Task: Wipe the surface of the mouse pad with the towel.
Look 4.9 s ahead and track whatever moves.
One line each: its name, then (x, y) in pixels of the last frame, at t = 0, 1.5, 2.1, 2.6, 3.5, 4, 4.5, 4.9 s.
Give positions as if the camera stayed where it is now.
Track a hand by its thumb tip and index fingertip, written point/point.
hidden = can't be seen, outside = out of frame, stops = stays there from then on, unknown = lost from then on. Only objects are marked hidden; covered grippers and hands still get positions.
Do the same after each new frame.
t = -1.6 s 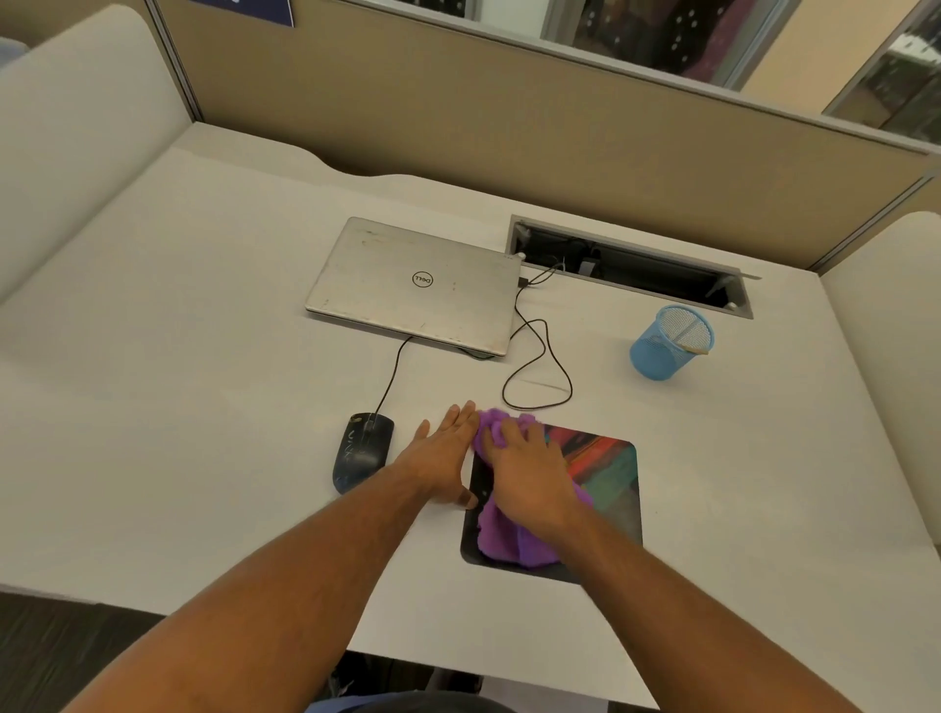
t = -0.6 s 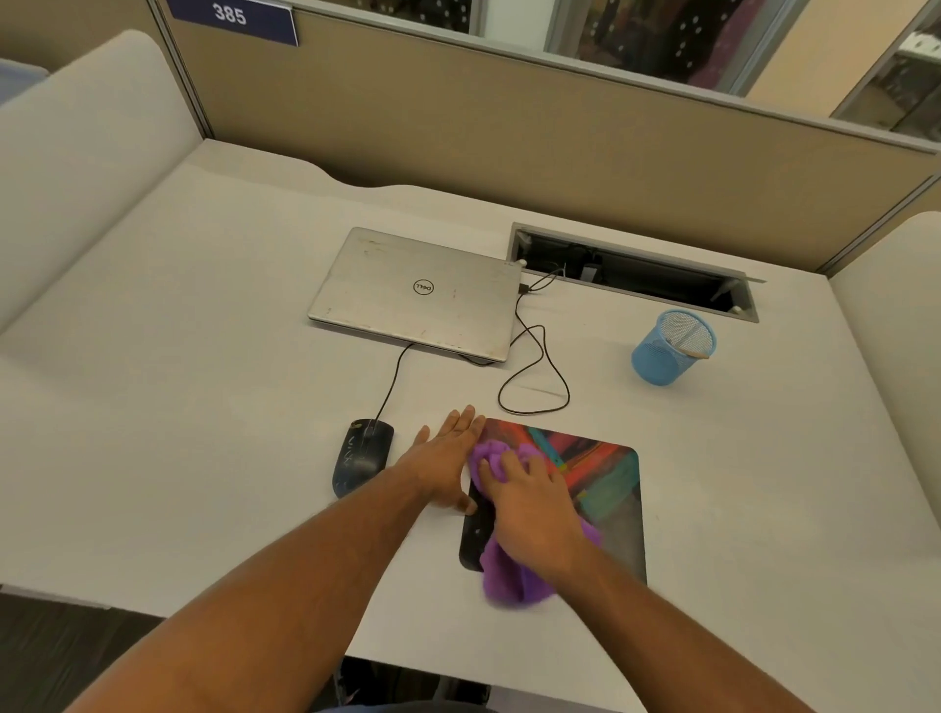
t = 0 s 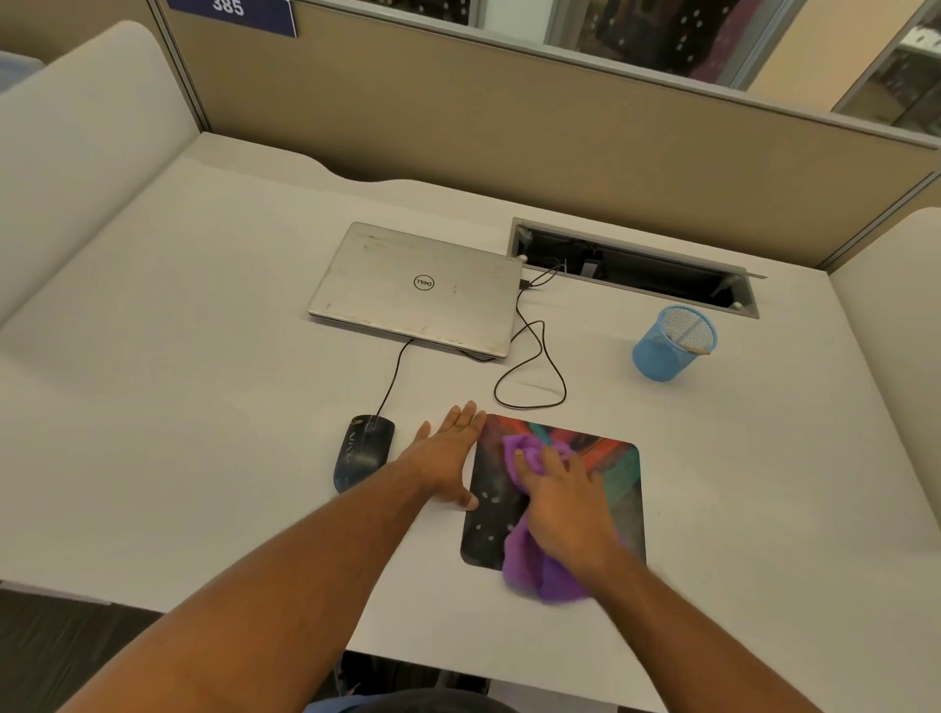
purple towel: (535, 529) (591, 522) (559, 502) (549, 507) (559, 533) (557, 544) (582, 535) (540, 548)
right hand: (532, 491)/(524, 441) (553, 503)/(525, 464) (548, 462)/(541, 422) (530, 476)/(525, 425) (552, 483)/(567, 442) (559, 480)/(568, 448) (598, 475)/(605, 453) (547, 500)/(554, 460)

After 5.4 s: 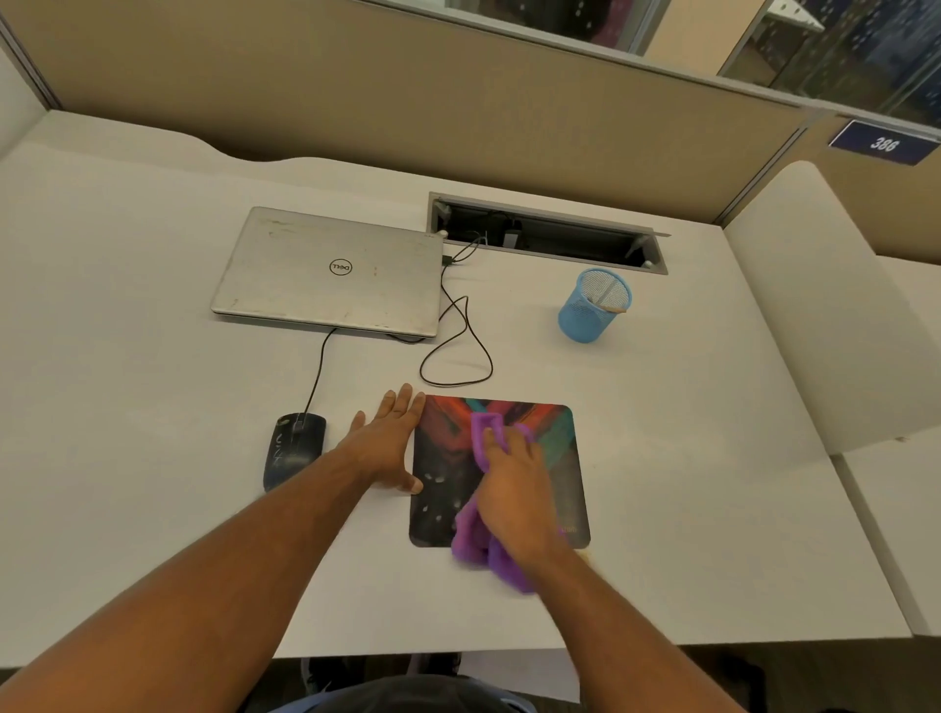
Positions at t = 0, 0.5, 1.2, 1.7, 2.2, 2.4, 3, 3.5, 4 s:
purple towel: (488, 512) (488, 507) (536, 482) (537, 501) (535, 526) (515, 524) (497, 526) (514, 510) (490, 519)
right hand: (501, 468)/(503, 421) (491, 464)/(498, 420) (551, 433)/(566, 409) (560, 453)/(566, 427) (555, 474)/(564, 445) (517, 471)/(535, 442) (496, 474)/(507, 445) (520, 448)/(518, 426) (471, 473)/(466, 423)

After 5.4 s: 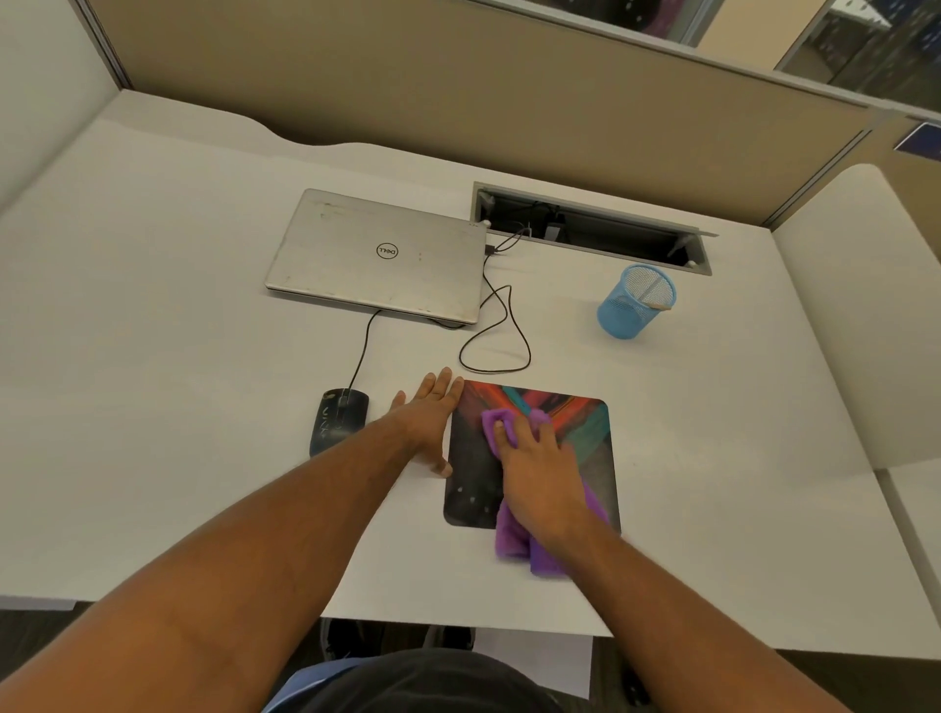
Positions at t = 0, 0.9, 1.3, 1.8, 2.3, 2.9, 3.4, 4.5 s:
purple towel: (532, 503) (526, 553) (517, 541) (517, 524) (523, 553) (522, 579) (522, 558) (509, 506)
left hand: (449, 472)/(456, 376) (450, 472)/(456, 375) (448, 472)/(456, 376) (449, 473)/(456, 376) (455, 451)/(458, 376) (447, 450)/(455, 379) (426, 431)/(456, 377) (429, 434)/(455, 377)
right hand: (504, 465)/(499, 411) (488, 504)/(483, 454) (483, 500)/(484, 445) (469, 493)/(466, 443) (472, 511)/(462, 465) (467, 548)/(453, 498) (467, 535)/(448, 489) (468, 470)/(454, 433)

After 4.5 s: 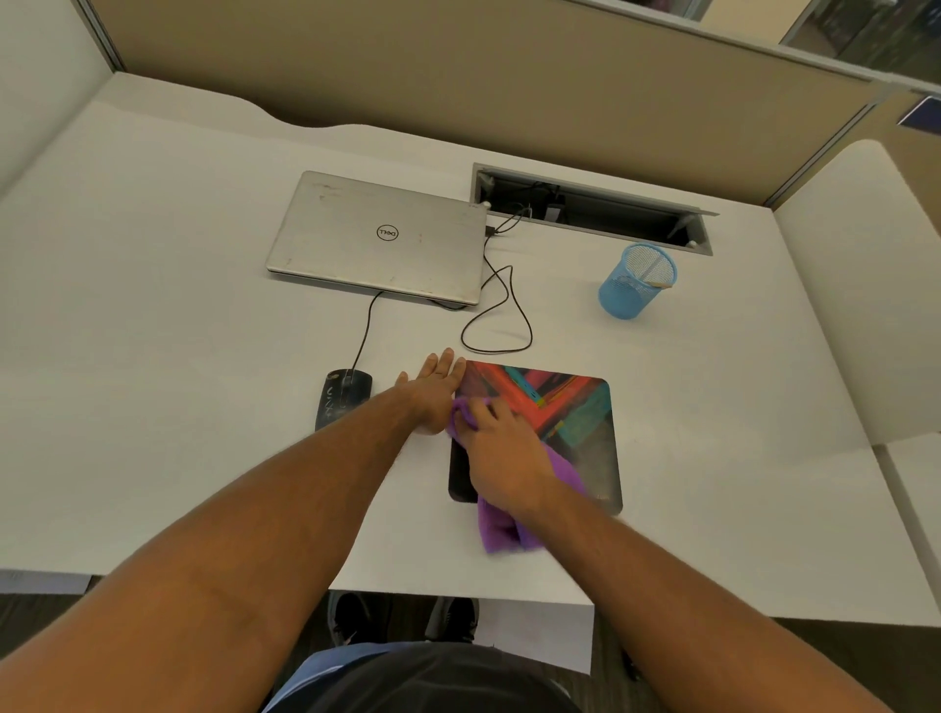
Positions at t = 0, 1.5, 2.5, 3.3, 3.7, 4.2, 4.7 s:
purple towel: (512, 482) (537, 573) (544, 580) (515, 499) (523, 531) (531, 567) (538, 555)
left hand: (431, 413)/(457, 358) (460, 445)/(457, 359) stops
right hand: (471, 448)/(457, 411) (489, 532)/(486, 474) (490, 544)/(488, 489) (509, 446)/(514, 400) (513, 466)/(516, 419) (508, 535)/(504, 477) (502, 516)/(502, 451)

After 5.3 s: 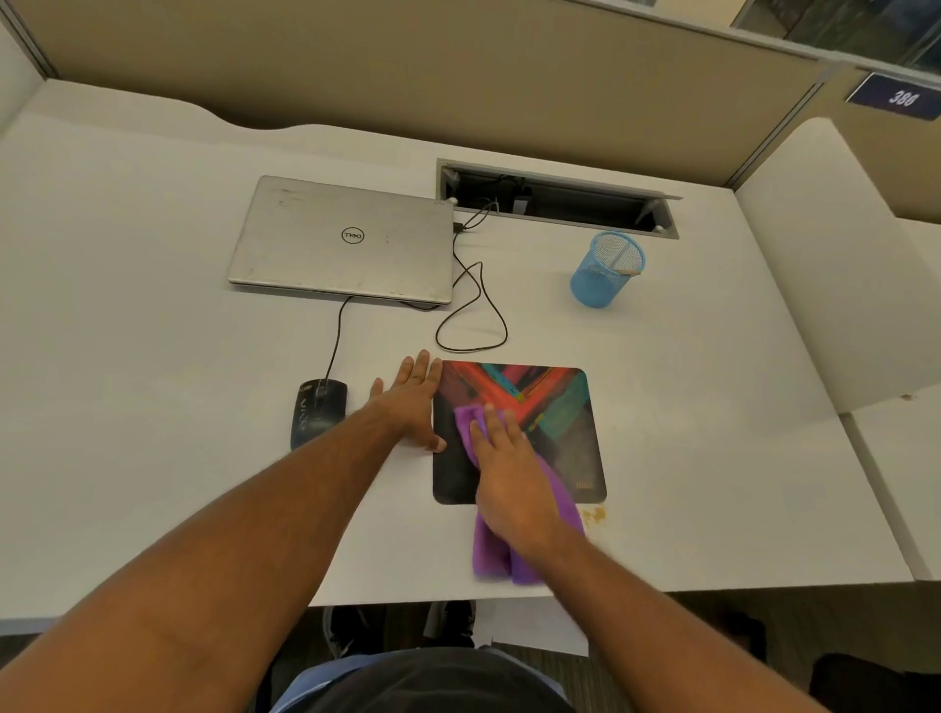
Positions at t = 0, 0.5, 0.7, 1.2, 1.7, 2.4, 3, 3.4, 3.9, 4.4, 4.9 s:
purple towel: (512, 506) (508, 452) (504, 495) (496, 442) (499, 442) (480, 447) (486, 442) (483, 434) (501, 456) (507, 492) (492, 452)
right hand: (486, 472)/(480, 410) (498, 402)/(503, 350) (473, 459)/(458, 401) (467, 407)/(476, 349) (477, 403)/(486, 353) (443, 413)/(447, 352) (442, 416)/(434, 357) (451, 399)/(432, 345) (467, 421)/(447, 376) (466, 450)/(438, 403) (462, 424)/(453, 365)

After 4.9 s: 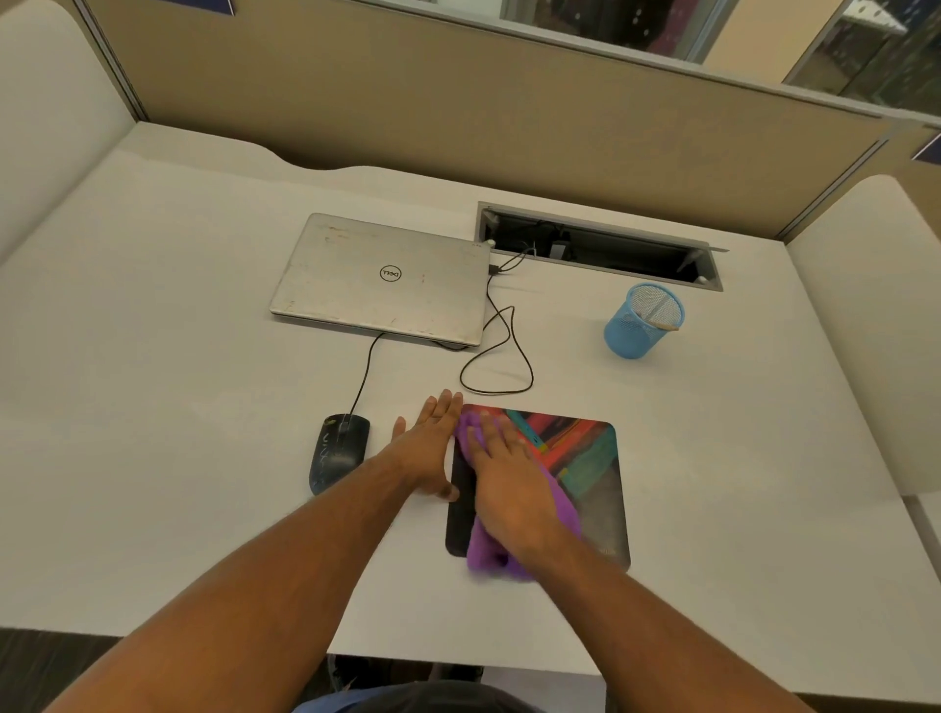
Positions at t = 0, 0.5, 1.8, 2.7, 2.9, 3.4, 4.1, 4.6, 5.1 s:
purple towel: (510, 504) (498, 494) (527, 527) (479, 613) (520, 608) (539, 623) (546, 562) (564, 517) (572, 497)
left hand: (457, 493)/(454, 392) (458, 493)/(454, 393) (454, 496)/(461, 402) (455, 465)/(463, 402) (463, 485)/(462, 403) (464, 486)/(463, 404) (482, 506)/(493, 429) (481, 530)/(493, 427) (481, 531)/(493, 428)
right hand: (481, 471)/(478, 410) (466, 455)/(474, 392) (527, 472)/(534, 417) (451, 571)/(445, 512) (517, 534)/(524, 484) (545, 551)/(559, 513) (553, 505)/(577, 466) (575, 466)/(608, 423) (588, 450)/(615, 407)

